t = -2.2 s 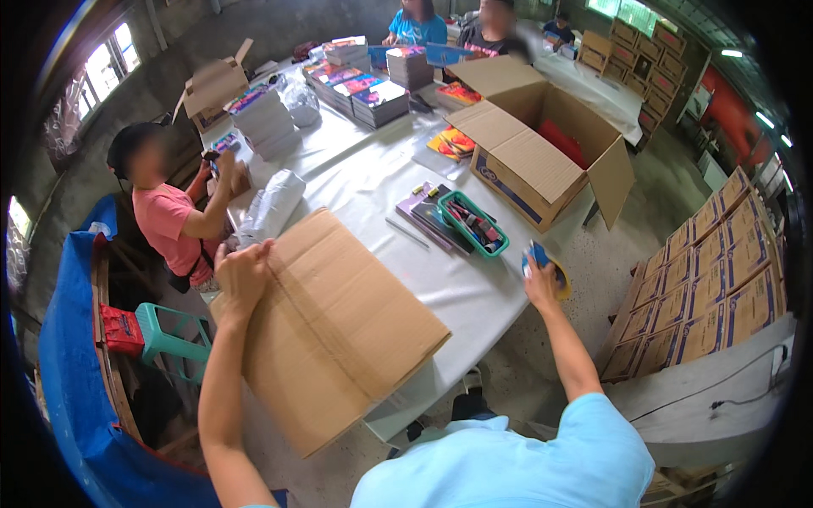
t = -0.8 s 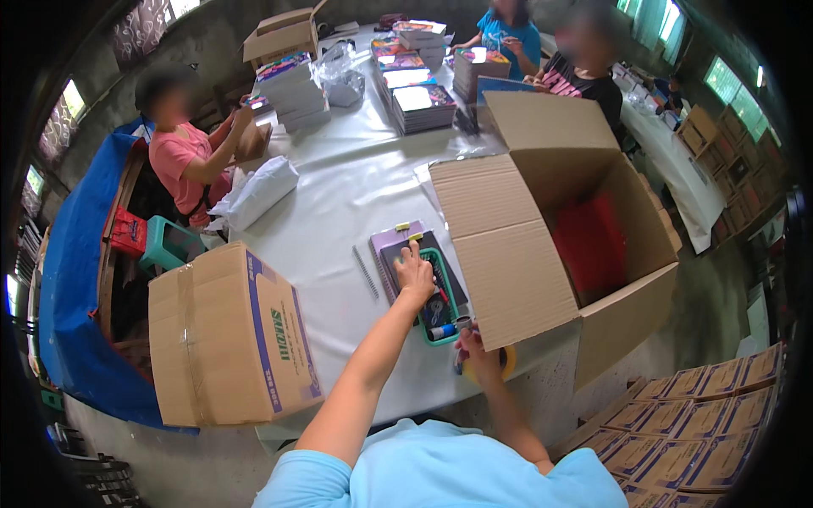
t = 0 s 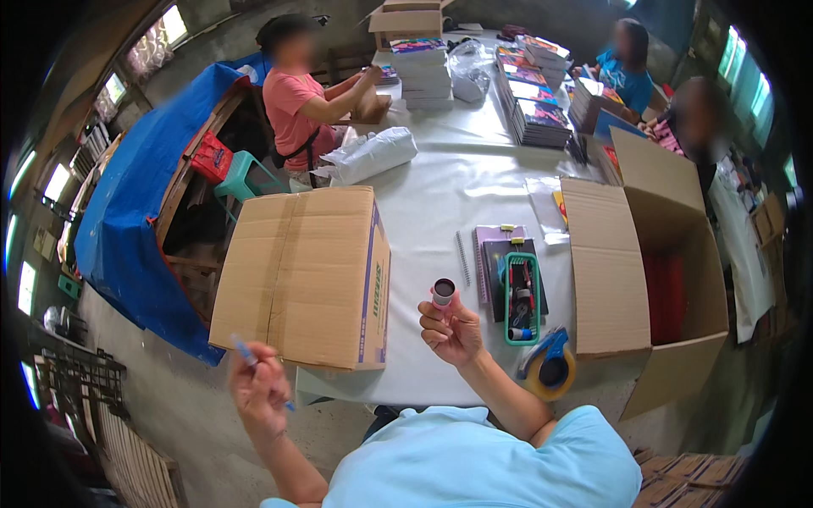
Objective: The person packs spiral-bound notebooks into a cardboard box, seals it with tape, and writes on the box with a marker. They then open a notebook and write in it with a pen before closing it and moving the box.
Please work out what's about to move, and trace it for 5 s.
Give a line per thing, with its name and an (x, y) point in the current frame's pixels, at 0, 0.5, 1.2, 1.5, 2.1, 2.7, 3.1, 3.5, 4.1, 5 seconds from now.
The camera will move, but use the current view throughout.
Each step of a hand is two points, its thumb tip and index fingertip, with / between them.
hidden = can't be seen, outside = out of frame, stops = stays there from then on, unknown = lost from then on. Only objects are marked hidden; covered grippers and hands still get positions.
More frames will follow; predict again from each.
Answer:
small pink stamp: (443, 295) (404, 288) (210, 323) (153, 348) (158, 375) (239, 397) (272, 374) stops
blue and red pen: (260, 372) (183, 377) (181, 384) (146, 320) (168, 365) (202, 284) (209, 296) (215, 297) (214, 291) (211, 288)
left hand: (260, 366)/(269, 353) (181, 369)/(185, 363) (170, 377)/(169, 355) (153, 364)/(177, 337) (141, 378)/(173, 385) (252, 376)/(233, 362) (286, 356)/(257, 342) stops
right hand: (459, 289)/(440, 301) (429, 293)/(408, 267) (218, 339)/(210, 332) (156, 371)/(134, 341) (150, 345)/(155, 347) (179, 296)/(197, 306) (188, 323)/(208, 314) (196, 322)/(210, 311) (207, 316)/(215, 308) (205, 312)/(216, 305)

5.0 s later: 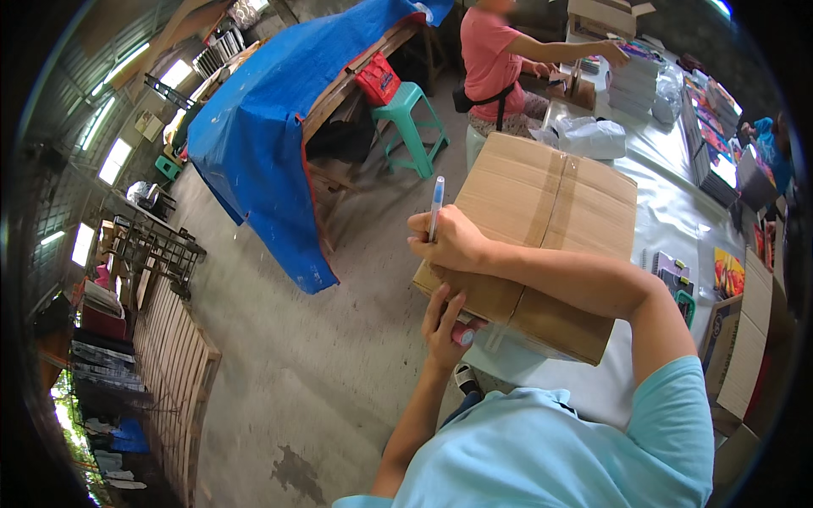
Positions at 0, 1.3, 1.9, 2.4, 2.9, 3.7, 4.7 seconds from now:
taped cardboard box: (536, 245) (580, 284) stops
small pink stamp: (462, 334) (467, 325) (479, 334) stops
blue and red pen: (434, 213) (681, 232) (516, 224) (503, 227) (514, 216) (524, 209) (500, 231)
left hand: (483, 319)/(461, 295) (497, 325)/(482, 291) (506, 337)/(489, 298) (505, 336)/(494, 300) (504, 336)/(492, 301) (500, 336)/(489, 303) (508, 336)/(495, 303)
right hand: (412, 240)/(433, 237) (674, 206)/(669, 209) (450, 235)/(480, 240) (465, 254)/(489, 250) (466, 229)/(497, 236) (455, 233)/(475, 239) (465, 256)/(487, 254)

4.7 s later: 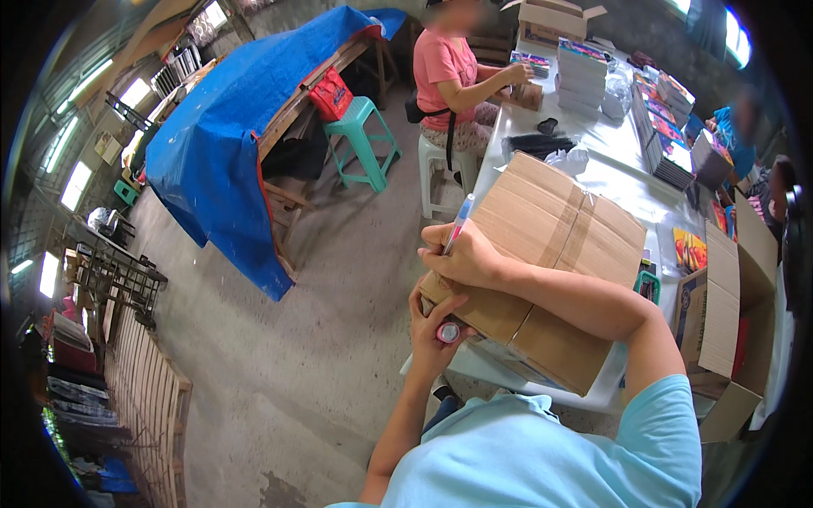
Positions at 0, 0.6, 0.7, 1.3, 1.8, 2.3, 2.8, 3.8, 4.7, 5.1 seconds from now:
taped cardboard box: (539, 269) (539, 271) (538, 271) (540, 271) (538, 271) (539, 269) (539, 269) (537, 270) (577, 273) (577, 273)
small pink stamp: (448, 331) (446, 332) (446, 332) (448, 331) (447, 331) (445, 331) (443, 333) (444, 333) (649, 335) (652, 314)
blue and red pen: (457, 227) (457, 219) (456, 221) (456, 220) (470, 216) (467, 225) (466, 224) (472, 222) (673, 341) (660, 307)
left hand: (476, 329)/(459, 298) (474, 331)/(459, 299) (476, 330)/(458, 298) (475, 330)/(460, 298) (477, 328)/(458, 297) (475, 328)/(457, 298) (473, 327)/(455, 298) (474, 331)/(457, 300) (679, 401)/(661, 290) (618, 352)/(592, 292)
right hand: (425, 254)/(446, 250) (427, 247)/(447, 245) (427, 247)/(446, 246) (433, 243)/(450, 244) (440, 242)/(461, 243) (443, 252)/(461, 250) (443, 252)/(460, 249) (449, 247)/(467, 245) (651, 342)/(649, 327) (652, 310)/(659, 307)

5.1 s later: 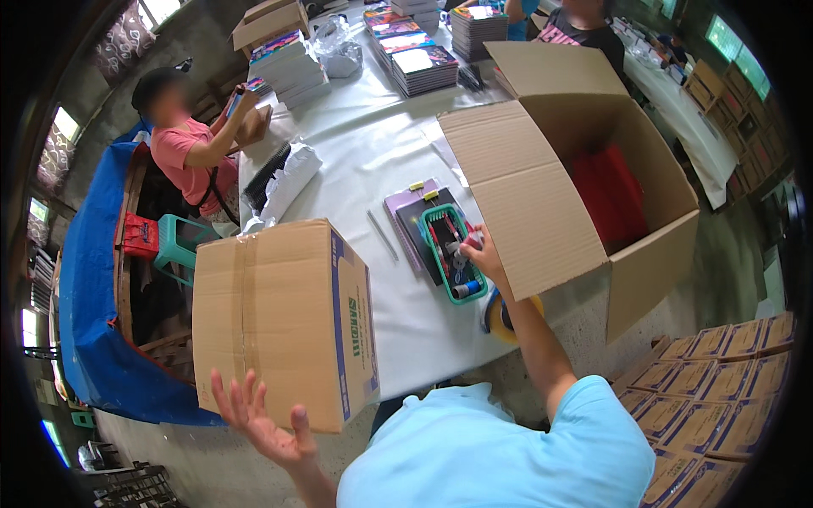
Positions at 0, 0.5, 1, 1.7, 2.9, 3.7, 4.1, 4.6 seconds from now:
small pink stamp: (469, 244) (467, 238) (452, 241) (465, 241) hidden hidden hidden hidden
blue and red pen: (473, 231) (476, 220) (440, 237) (481, 203) hidden (425, 254) (363, 296) (336, 349)
black spiral notebook with binder clip: (428, 235) (428, 235) (428, 235) (428, 235) (422, 279) (260, 371) (242, 354) (243, 358)
green plastic basket of pens: (453, 254) (453, 254) (453, 254) (453, 254) (472, 233) (448, 230) stops
left hand: (298, 410)/(229, 381) (296, 403)/(250, 397) (299, 405)/(260, 396) (304, 410)/(259, 398) (379, 314)/(362, 279) (322, 433)/(296, 391) (199, 453)/(193, 427) (241, 435)/(208, 404)
right hand: (463, 242)/(473, 231) (465, 239)/(472, 229) (449, 243)/(446, 227) (465, 205)/(475, 211) (496, 236)/(501, 226) (412, 264)/(413, 250) (342, 310)/(344, 284) (318, 378)/(325, 309)

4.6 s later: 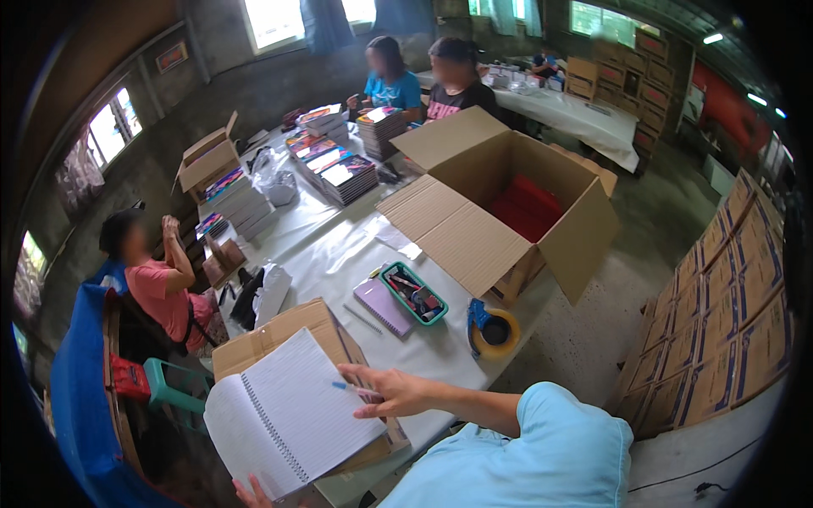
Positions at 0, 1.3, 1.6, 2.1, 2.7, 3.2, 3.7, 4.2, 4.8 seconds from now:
blue and red pen: (360, 390) (361, 370) (360, 367) (362, 373) (348, 375) (659, 430) hidden hidden (308, 296)
black spiral notebook with binder clip: (282, 422) (289, 414) (294, 405) (286, 410) (290, 434) (287, 436) (287, 436) (287, 436) (267, 428)
left hand: (295, 507)/(254, 481) (260, 467)/(200, 437) (323, 441)/(242, 410) (339, 437)/(297, 405) (293, 449)/(261, 411) outside/(301, 484) outside (274, 454)/(257, 434) (310, 446)/(280, 422)
right hand: (353, 416)/(340, 365) (353, 386)/(347, 365) (363, 379)/(349, 381) (354, 403)/(350, 375) (352, 406)/(339, 382) (611, 463)/(584, 466) (669, 479)/(655, 484) (717, 360)/(714, 386) (278, 284)/(277, 312)

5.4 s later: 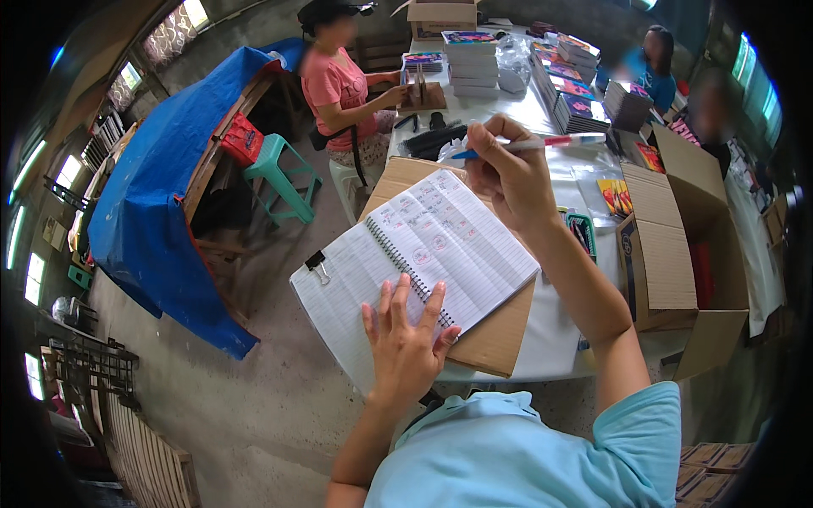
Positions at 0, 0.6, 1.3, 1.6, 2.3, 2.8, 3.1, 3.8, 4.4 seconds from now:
blue and red pen: (527, 145) (454, 219) (439, 225) (442, 221) (436, 216) (452, 200) (446, 193) (451, 199) (468, 206)
left hand: (457, 328)/(442, 289) (453, 325)/(435, 281) (452, 326)/(435, 282) (452, 326)/(435, 282) (448, 325)/(431, 282) (447, 325)/(431, 281) (436, 318)/(421, 275) (432, 311)/(417, 270) (438, 311)/(420, 271)
right hand: (465, 131)/(473, 150) (400, 241)/(429, 244) (417, 249)/(433, 249) (415, 246)/(436, 247) (414, 246)/(427, 247) (420, 232)/(433, 234) (402, 218)/(430, 225) (399, 224)/(411, 239) (415, 215)/(425, 230)

